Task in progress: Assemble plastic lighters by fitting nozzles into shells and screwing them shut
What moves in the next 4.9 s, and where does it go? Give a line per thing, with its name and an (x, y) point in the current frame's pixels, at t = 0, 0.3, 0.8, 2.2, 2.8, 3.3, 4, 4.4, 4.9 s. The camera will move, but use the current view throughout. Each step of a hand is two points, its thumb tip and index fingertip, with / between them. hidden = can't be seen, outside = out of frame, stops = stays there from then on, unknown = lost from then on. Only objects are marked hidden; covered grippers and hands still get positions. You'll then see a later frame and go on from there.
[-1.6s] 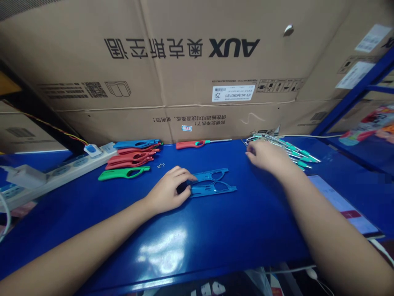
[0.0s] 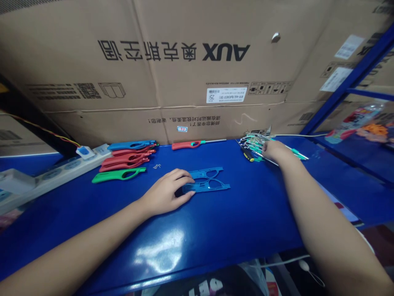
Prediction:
blue lighter shell half (base): (206, 186) (206, 186) (206, 186) (192, 196) stops
metal nozzle tube with green collar and wires: hidden (266, 153) (244, 151) (213, 186) (211, 194) stops
left hand: (193, 192)/(197, 185) (193, 192)/(197, 185) (187, 193)/(190, 186) (184, 200)/(187, 187) (181, 195)/(184, 194) (184, 200)/(191, 196) (185, 196)/(192, 194) (186, 196)/(192, 194) (186, 200)/(193, 196)
right hand: (265, 154)/(262, 152) (264, 148)/(262, 148) (240, 144)/(239, 145) (214, 190)/(217, 187) (215, 196)/(216, 197) (220, 198)/(219, 200) (220, 192)/(226, 199) (217, 195)/(222, 196) (212, 193)/(216, 195)

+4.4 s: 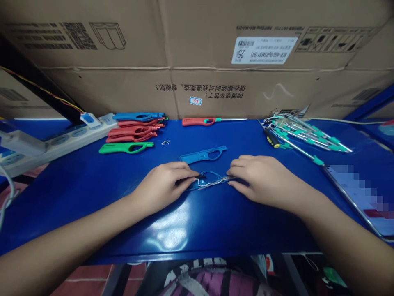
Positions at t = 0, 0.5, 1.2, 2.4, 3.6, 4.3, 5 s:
metal nozzle tube with green collar and wires: (227, 178) (226, 180) (229, 181) (218, 184) (224, 181) (220, 182) (220, 182)
left hand: (196, 179)/(202, 177) (195, 182)/(204, 179) (197, 189)/(206, 177) (197, 189)/(206, 173) (198, 191)/(209, 180) (195, 192)/(209, 187) (197, 190)/(207, 183)
right hand: (231, 181)/(235, 183) (225, 178)/(229, 181) (227, 179)/(233, 183) (214, 181)/(213, 181) (222, 179)/(223, 178) (220, 184)/(219, 186) (221, 182)/(223, 185)

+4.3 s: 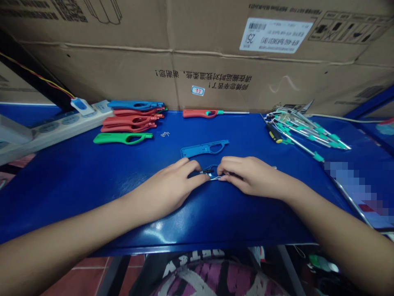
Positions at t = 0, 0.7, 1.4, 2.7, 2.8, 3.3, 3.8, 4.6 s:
right hand: (222, 177)/(221, 179) (223, 175)/(225, 178) (226, 176)/(222, 178) (222, 175)/(227, 176) (222, 175)/(227, 175) (221, 173)/(226, 175) (220, 175)/(226, 175) (226, 179)/(225, 179)

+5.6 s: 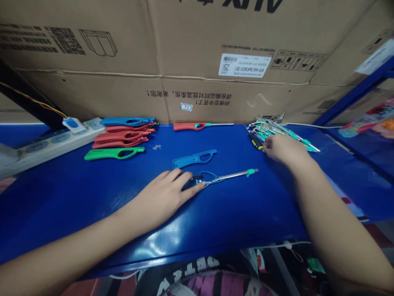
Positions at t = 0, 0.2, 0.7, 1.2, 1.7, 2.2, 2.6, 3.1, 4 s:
small green plastic trigger: hidden (261, 136) (219, 165) (210, 171) (204, 178) (202, 181) stops
left hand: (184, 192)/(205, 184) (188, 192)/(206, 184) (192, 188)/(201, 177) (192, 188)/(199, 180) (193, 190)/(200, 181) (193, 190)/(198, 182) (193, 190)/(198, 183) (192, 191)/(198, 182) (192, 191)/(201, 177)
right hand: (269, 153)/(266, 152) (259, 139)/(261, 141) (227, 167)/(227, 167) (216, 173)/(216, 174) (212, 179)/(210, 182) (212, 182)/(210, 184) stops

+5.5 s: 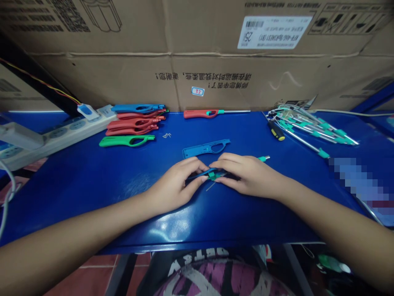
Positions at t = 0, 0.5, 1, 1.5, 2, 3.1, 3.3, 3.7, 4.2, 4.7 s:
metal nozzle tube with green collar and wires: (260, 160) (260, 160) (260, 160) (263, 161) (264, 162) (235, 172) (249, 166) stops
left hand: (208, 177)/(211, 177) (207, 177)/(211, 177) (208, 176)/(211, 178) (207, 175)/(211, 176) (205, 174)/(209, 176) (205, 175)/(208, 174) (203, 178)/(209, 164) (193, 184)/(203, 167) (193, 177)/(201, 170) (192, 175)/(201, 169)
right hand: (218, 179)/(210, 169) (215, 178)/(209, 170) (215, 176)/(214, 172) (216, 179)/(209, 169) (217, 179)/(208, 166) (225, 177)/(213, 162) (244, 142)/(234, 140) (282, 126)/(280, 120) (290, 128)/(290, 125) (279, 125)/(282, 116)

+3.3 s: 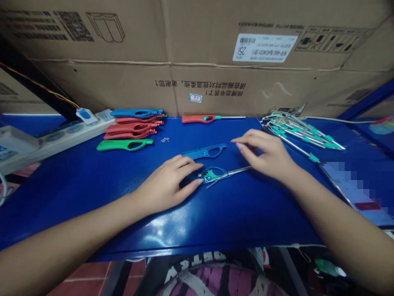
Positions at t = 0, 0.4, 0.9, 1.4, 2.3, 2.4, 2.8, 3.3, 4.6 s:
clear lighter gas tank: hidden hidden hidden hidden (222, 132) (203, 148) (197, 162) (193, 163) (197, 172)
left hand: (201, 181)/(206, 168) (191, 187)/(201, 171) (191, 181)/(199, 173) (190, 179)/(199, 173) (201, 174)/(210, 167) (200, 170)/(209, 165) (200, 164)/(205, 160) (198, 159)/(203, 160) (204, 171)/(202, 180)
right hand: (240, 147)/(231, 145) (275, 132)/(273, 126) (283, 134)/(284, 131) (273, 130)/(276, 122) (235, 148)/(225, 137) (221, 169)/(206, 155) (216, 186)/(195, 170) (222, 183)/(215, 183) (213, 175)/(213, 174)

